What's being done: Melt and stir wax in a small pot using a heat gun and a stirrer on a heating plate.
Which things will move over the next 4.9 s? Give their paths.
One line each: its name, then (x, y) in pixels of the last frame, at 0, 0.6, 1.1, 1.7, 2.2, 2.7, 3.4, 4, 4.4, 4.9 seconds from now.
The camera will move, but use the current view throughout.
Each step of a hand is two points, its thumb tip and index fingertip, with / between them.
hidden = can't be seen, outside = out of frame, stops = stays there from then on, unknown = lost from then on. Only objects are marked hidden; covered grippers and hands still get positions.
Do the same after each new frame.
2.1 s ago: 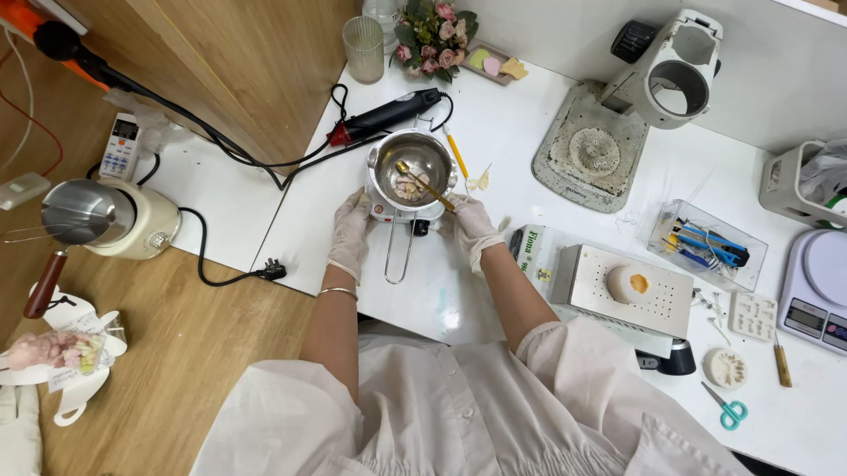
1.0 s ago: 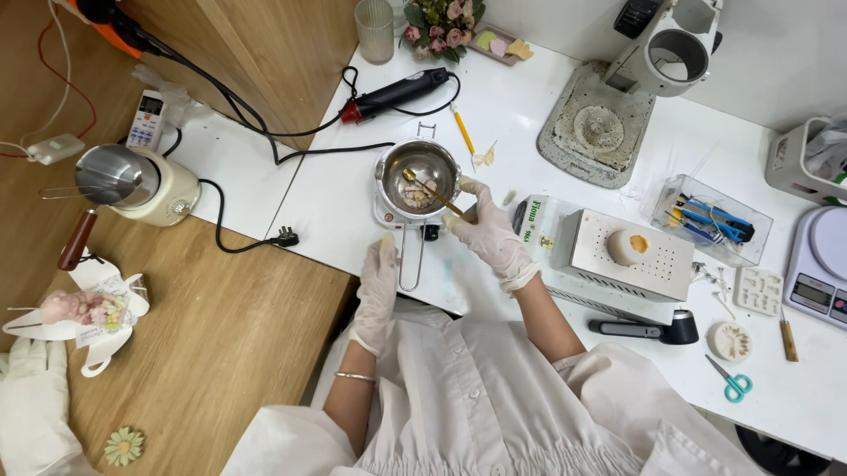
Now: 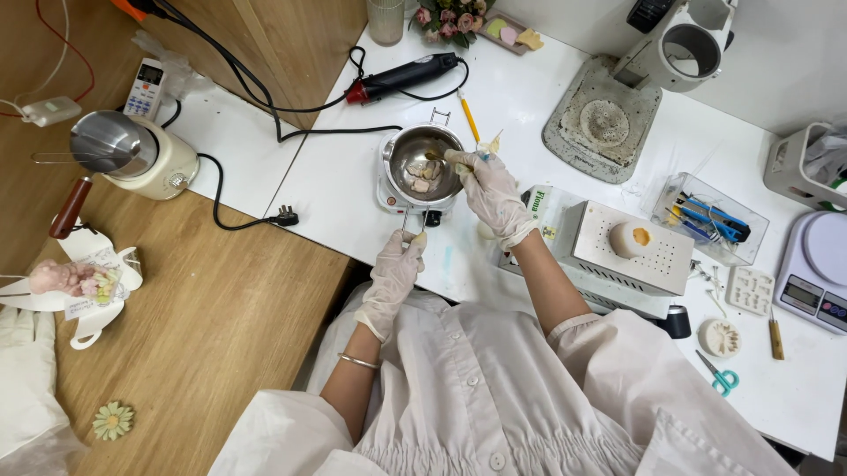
black heat gun with red nozzle: (402, 77) (402, 77) (402, 77) (424, 61) (427, 47) outside (391, 134) (400, 134) (409, 137) (410, 142)
gold stirring spoon: (441, 156) (461, 175) (464, 189) (464, 189) (464, 189) (464, 189) (464, 189) (443, 190) (456, 161) (463, 172)
left hand: (424, 237)/(421, 244) (423, 237)/(418, 247) (402, 221)/(387, 220) (479, 43)/(459, 11) (462, 40)/(454, 9) outside (393, 132)/(380, 99) (417, 124)/(392, 95) (427, 128)/(401, 94) (436, 135)/(408, 106)
right hand: (464, 166)/(451, 154) (484, 184)/(474, 172) (501, 205)/(519, 170) (487, 254)/(486, 245) (491, 256)/(498, 245) (490, 264)/(498, 259) (498, 238)/(504, 212) (448, 231)/(446, 218) (473, 177)/(466, 172) (492, 185)/(484, 180)

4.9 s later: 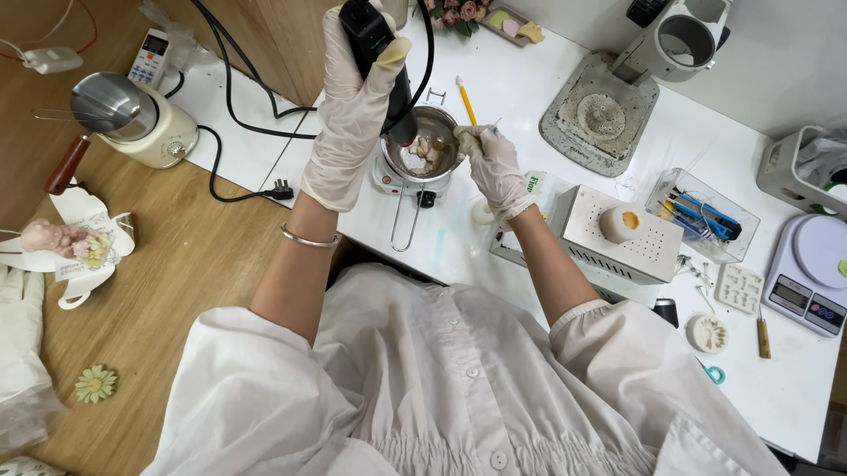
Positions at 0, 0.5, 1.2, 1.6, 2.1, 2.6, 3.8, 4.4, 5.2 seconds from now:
gold stirring spoon: (446, 143) (442, 152) (432, 160) (436, 153) (433, 149) (435, 149) (434, 158) (429, 148) (438, 155)
left hand: (403, 49)/(377, 20) (410, 57)/(383, 24) (399, 61)/(370, 29) (397, 52)/(372, 29) (388, 55)/(367, 34) (387, 56)/(358, 17) (395, 58)/(371, 36) (392, 58)/(367, 29) (391, 60)/(367, 29)
right hand: (467, 134)/(460, 131) (459, 143)/(454, 141) (440, 142)/(436, 143) (441, 137)/(441, 139) (449, 134)/(443, 134) (448, 130)/(444, 129) (438, 135)/(437, 137) stops

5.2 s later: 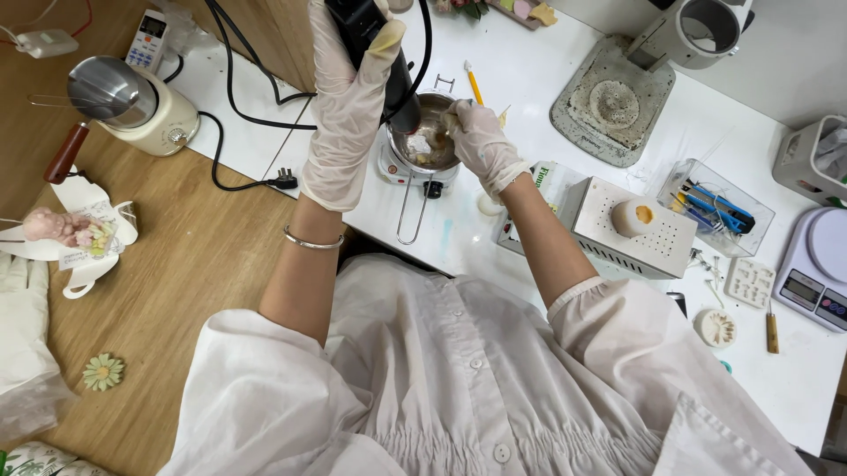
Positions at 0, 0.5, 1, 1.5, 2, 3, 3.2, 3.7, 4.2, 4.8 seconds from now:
left hand: (394, 32)/outside (396, 32)/(377, 7) (394, 29)/(368, 2) (396, 28)/outside (397, 29)/outside (392, 34)/outside (385, 43)/outside (387, 37)/outside (385, 41)/(353, 0) (395, 41)/outside
right hand: (445, 116)/(444, 117) (449, 113)/(445, 114) (443, 113)/(442, 114) (446, 115)/(443, 116) (454, 107)/(449, 106) (455, 116)/(455, 117) (466, 102)/(464, 104) (465, 119)/(465, 120) (462, 113)/(459, 116) (458, 122)/(460, 122)

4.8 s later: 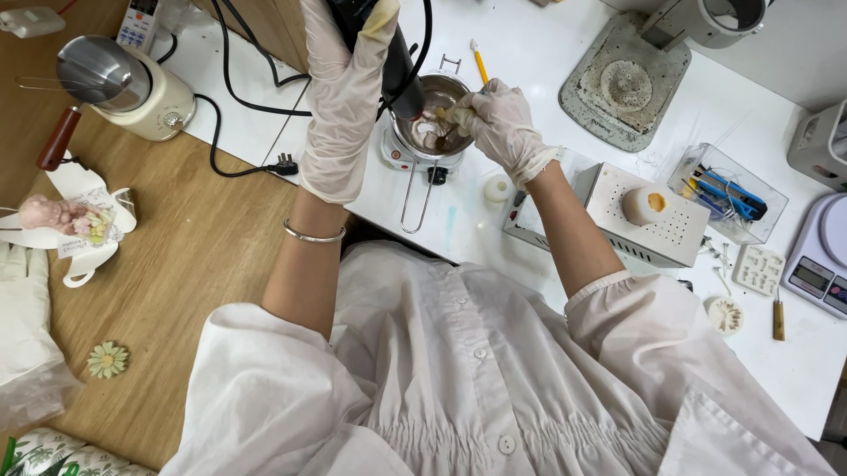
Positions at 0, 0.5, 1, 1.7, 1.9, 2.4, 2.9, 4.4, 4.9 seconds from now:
gold stirring spoon: (438, 115) (443, 118) (435, 103) (441, 119) (444, 115) (441, 113) (435, 115) (452, 120) (447, 131)

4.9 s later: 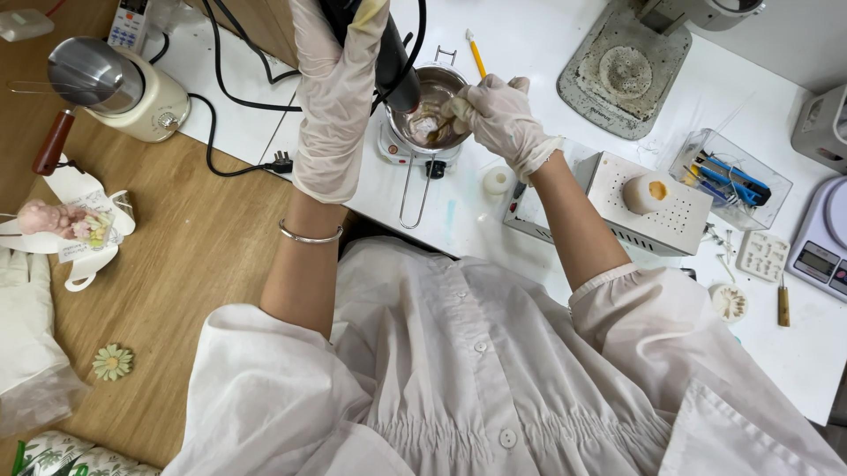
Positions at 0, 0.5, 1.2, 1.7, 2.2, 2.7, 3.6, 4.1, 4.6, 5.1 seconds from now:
black heat gun with red nozzle: (371, 40) (370, 41) (370, 39) (373, 40) (363, 37) (358, 31) stops
gold stirring spoon: (442, 127) (437, 114) (427, 125) (436, 112) (429, 116) (435, 125) (437, 105) (444, 110) (437, 107) (439, 125)
left hand: (374, 20)/outside (373, 20)/outside (377, 15)/outside (382, 20)/outside (375, 13)/outside (371, 4)/outside outside outside outside (369, 6)/outside

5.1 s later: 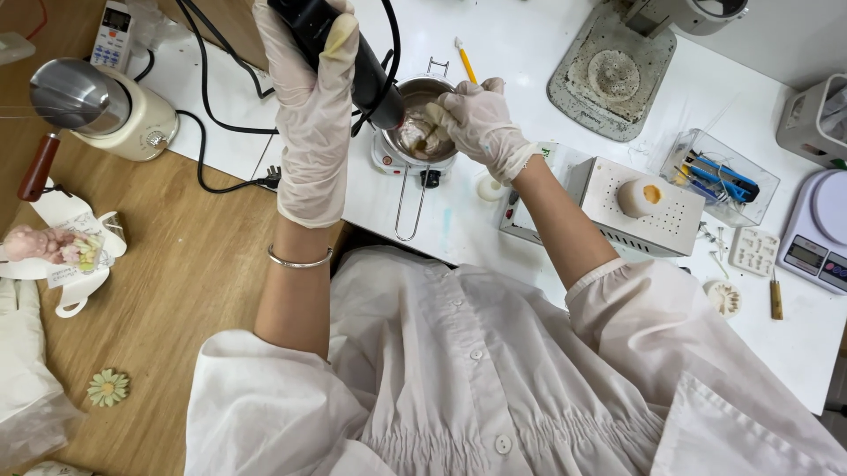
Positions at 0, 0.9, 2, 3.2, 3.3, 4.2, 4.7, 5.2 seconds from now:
black heat gun with red nozzle: (340, 56) (336, 54) (337, 61) (340, 65) (344, 69) (339, 69) (340, 43) (237, 85)
gold stirring spoon: (429, 136) (430, 118) (444, 124) (430, 139) (443, 127) (443, 136) (450, 100) (450, 100)
left hand: (353, 27)/outside (347, 29)/outside (355, 38)/(321, 19) (347, 43)/(312, 17) (351, 46)/(316, 15) (349, 46)/(310, 12) (351, 28)/outside (246, 104)/(191, 62)
right hand: (433, 110)/(450, 120) (437, 106)/(455, 115) (462, 115)/(478, 128) (449, 154)/(467, 160) (461, 148)/(475, 157) (449, 144)/(468, 146) (548, 31)/(550, 40) (530, 1)/(529, 3)

